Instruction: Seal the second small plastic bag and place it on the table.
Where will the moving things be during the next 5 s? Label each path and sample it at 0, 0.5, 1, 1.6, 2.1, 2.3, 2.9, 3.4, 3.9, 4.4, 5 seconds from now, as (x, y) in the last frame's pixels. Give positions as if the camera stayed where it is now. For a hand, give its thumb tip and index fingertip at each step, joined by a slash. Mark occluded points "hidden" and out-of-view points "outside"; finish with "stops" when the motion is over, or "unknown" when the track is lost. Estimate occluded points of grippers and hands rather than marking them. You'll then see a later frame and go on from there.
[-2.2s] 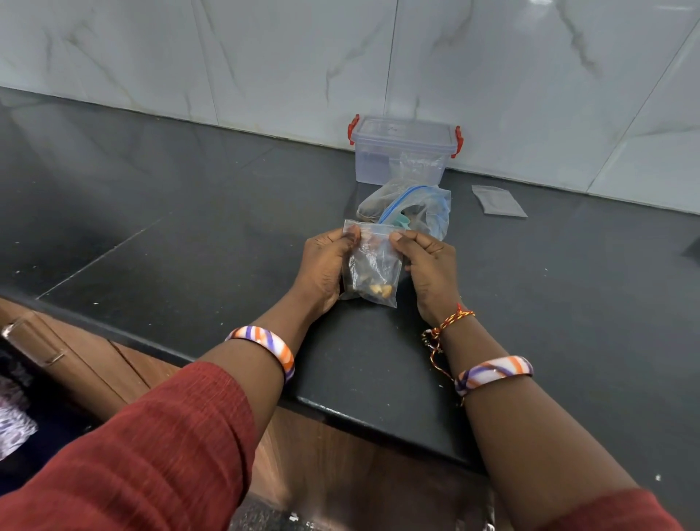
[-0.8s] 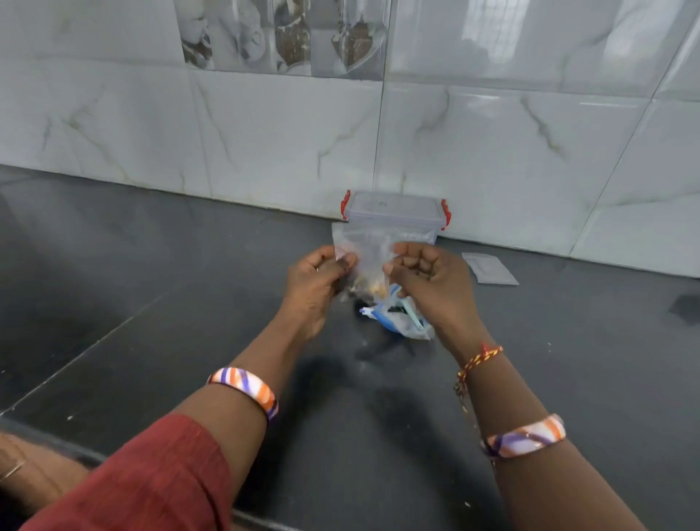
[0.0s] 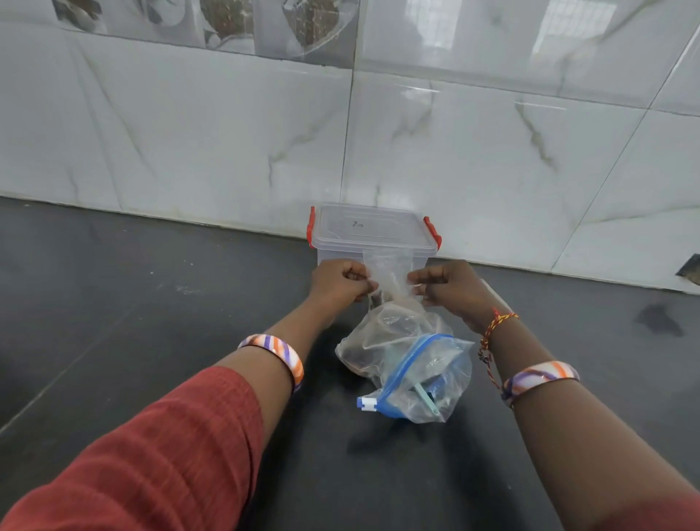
small clear zip bag: (494, 293) (472, 292) (530, 352) (585, 445) (567, 431) (565, 427) (575, 419) (604, 433) (623, 465) (619, 460) (453, 378)
left hand: (373, 288)/(369, 279) (389, 249)/(384, 241) (504, 319)/(498, 321) (553, 437)/(567, 443) (503, 438)/(510, 418) (527, 431)/(526, 428) (554, 434)/(557, 450) (639, 497)/(556, 392) (668, 501)/(637, 401) (591, 494)/(605, 401) (443, 409)/(433, 341)
right hand: (426, 292)/(411, 281) (478, 304)/(477, 291) (556, 369)/(547, 359) (625, 453)/(591, 429) (567, 448)/(553, 428) (567, 438)/(552, 437) (565, 448)/(556, 449) (609, 441)/(638, 484) (674, 469)/(640, 450) (619, 508)/(576, 473) (519, 431)/(490, 407)

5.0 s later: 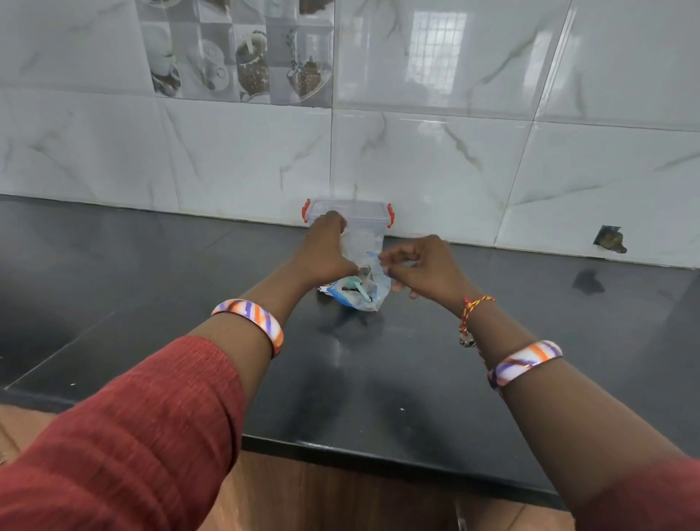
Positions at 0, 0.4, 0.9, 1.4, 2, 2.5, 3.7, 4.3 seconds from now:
small clear zip bag: (357, 250) (336, 248) (329, 260) (328, 264) (305, 253) (340, 215) (307, 280) (317, 283)
large plastic bag with blue zipper: (359, 287) (359, 287) (354, 275) (351, 278) (326, 271) (351, 253) (350, 279) (348, 279)
teal plastic measuring spoon: (359, 290) (360, 286) (363, 282) hidden hidden hidden (378, 303) (338, 276)
left hand: (354, 269)/(351, 238) (343, 269)/(340, 241) (333, 269)/(337, 250) (340, 276)/(320, 259) (312, 269)/(299, 258) (344, 235)/(334, 224) (335, 292)/(304, 266) (349, 297)/(316, 265)
right hand: (389, 274)/(379, 268) (361, 292)/(370, 297) (371, 284)/(373, 286) (363, 277)/(367, 274) (340, 267)/(343, 262) (357, 280)/(361, 279) (392, 310)/(390, 312) (355, 276)/(361, 291)

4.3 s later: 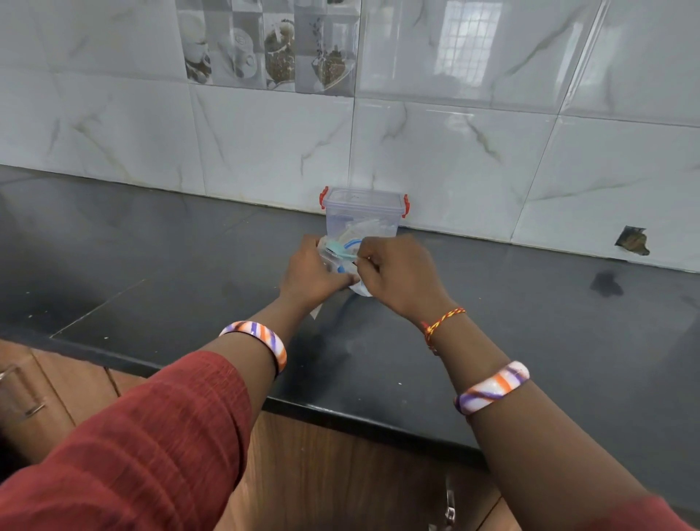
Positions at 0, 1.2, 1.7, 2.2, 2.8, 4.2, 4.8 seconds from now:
small clear zip bag: (328, 263) (315, 267) (326, 239) (339, 207) (330, 236) (331, 248) (318, 245)
large plastic bag with blue zipper: (357, 257) (344, 248) (346, 241) (352, 244) (356, 259) (357, 267) (341, 248)
teal plastic measuring spoon: (347, 254) hidden hidden (362, 258) (375, 275) (387, 251) hidden
left hand: (358, 278)/(328, 246) (334, 264)/(314, 249) (359, 217)/(341, 209) (351, 219)/(333, 204) (351, 239)/(323, 226) (356, 251)/(323, 239) (334, 249)/(316, 238)
right hand: (363, 256)/(368, 270) (346, 281)/(342, 268) (367, 255)/(363, 264) (371, 260)/(365, 263) (392, 281)/(388, 281) (408, 256)/(407, 262) (344, 261)/(342, 252)

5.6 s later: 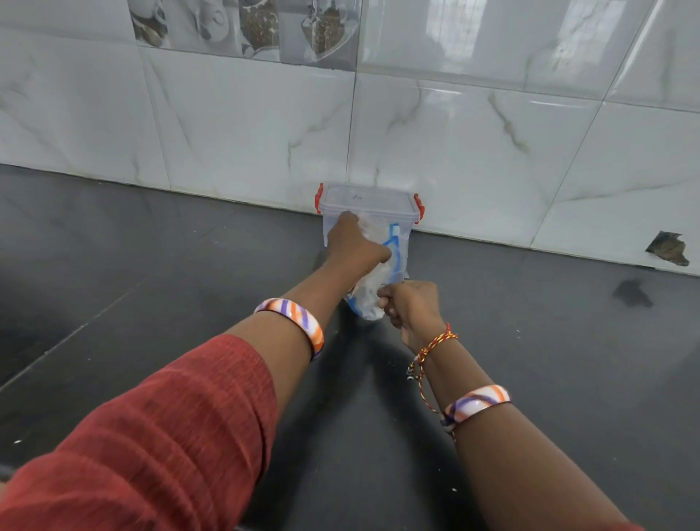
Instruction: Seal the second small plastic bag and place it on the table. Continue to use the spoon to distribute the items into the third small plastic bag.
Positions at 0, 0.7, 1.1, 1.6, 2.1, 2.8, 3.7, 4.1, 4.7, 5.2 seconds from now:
small clear zip bag: (326, 237) (324, 250) (330, 252) (322, 263) (322, 283) (350, 300) (406, 346) (413, 356) (424, 361) (424, 360)
large plastic bag with blue zipper: (375, 274) (358, 281) (365, 286) (355, 290) (336, 293) stops
teal plastic measuring spoon: hidden (375, 292) (381, 299) (388, 286) (351, 265) (371, 240) (445, 316) (440, 309) stops
left hand: (385, 253)/(363, 227) (346, 263)/(318, 240) (357, 262)/(322, 243) (357, 268)/(319, 246) (348, 289)/(306, 258) (389, 281)/(360, 257) (400, 325)/(405, 316) (407, 330)/(409, 322) (413, 332)/(418, 324) (417, 334)/(418, 320)
right hand: (381, 294)/(380, 295) (387, 294)/(381, 299) (397, 295)/(394, 300) (414, 286)/(411, 292) (381, 263)/(388, 273) (412, 257)/(406, 265) (463, 328)/(461, 332) (431, 328)/(431, 332) (443, 332)/(437, 345) (437, 334)/(434, 329)

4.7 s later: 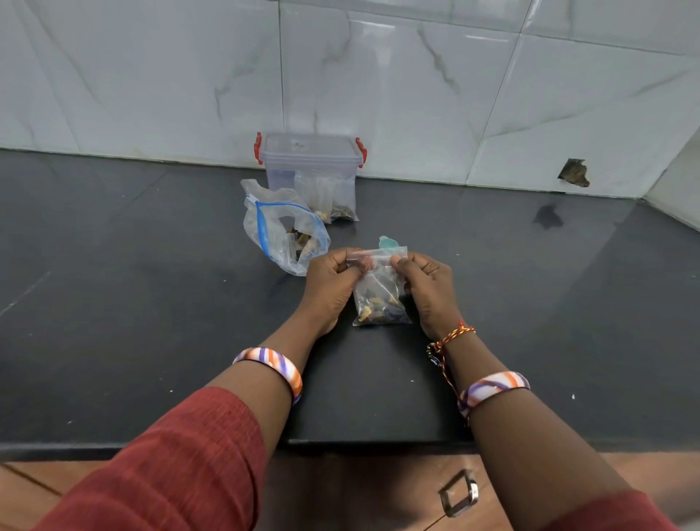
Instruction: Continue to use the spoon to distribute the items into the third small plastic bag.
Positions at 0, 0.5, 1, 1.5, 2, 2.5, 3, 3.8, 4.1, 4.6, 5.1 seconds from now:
right hand: (394, 261)/(389, 271) (388, 263)/(385, 259) (381, 267)/(375, 263) (386, 266)/(384, 258) (388, 265)/(385, 258) (381, 274)/(380, 261) (386, 268)/(381, 264) (384, 268)/(382, 263) (387, 265)/(380, 263) (381, 267)/(379, 263) (380, 270)/(378, 261)

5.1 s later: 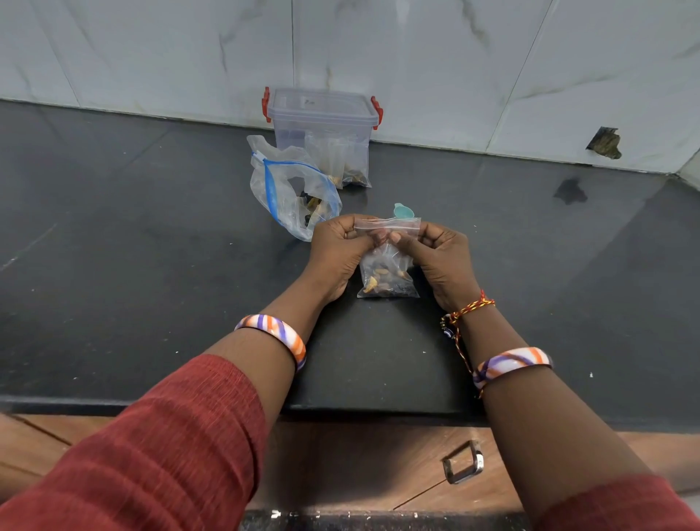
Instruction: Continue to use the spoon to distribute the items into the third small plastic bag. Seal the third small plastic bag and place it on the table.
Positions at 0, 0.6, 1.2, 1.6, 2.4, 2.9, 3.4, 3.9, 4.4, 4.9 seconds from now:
small clear zip bag: (387, 259) (391, 261) (388, 259) (388, 262) (389, 256) (389, 259) (386, 255) (403, 232) (363, 152) (359, 151)
left hand: (383, 239)/(385, 225) (384, 238)/(385, 229) (385, 237)/(388, 225) (385, 236)/(390, 226) (385, 233)/(387, 221) (389, 233)/(392, 227) (372, 224)/(383, 223) (387, 221)/(392, 212) (353, 143)/(334, 137) (350, 113)/(343, 109)
right hand: (394, 237)/(392, 228) (398, 233)/(391, 229) (399, 234)/(398, 224) (398, 233)/(391, 229) (401, 231)/(395, 228) (397, 232)/(391, 229) (407, 222)/(393, 232) (413, 220)/(424, 190) (369, 151)/(379, 140) (364, 114)/(366, 108)

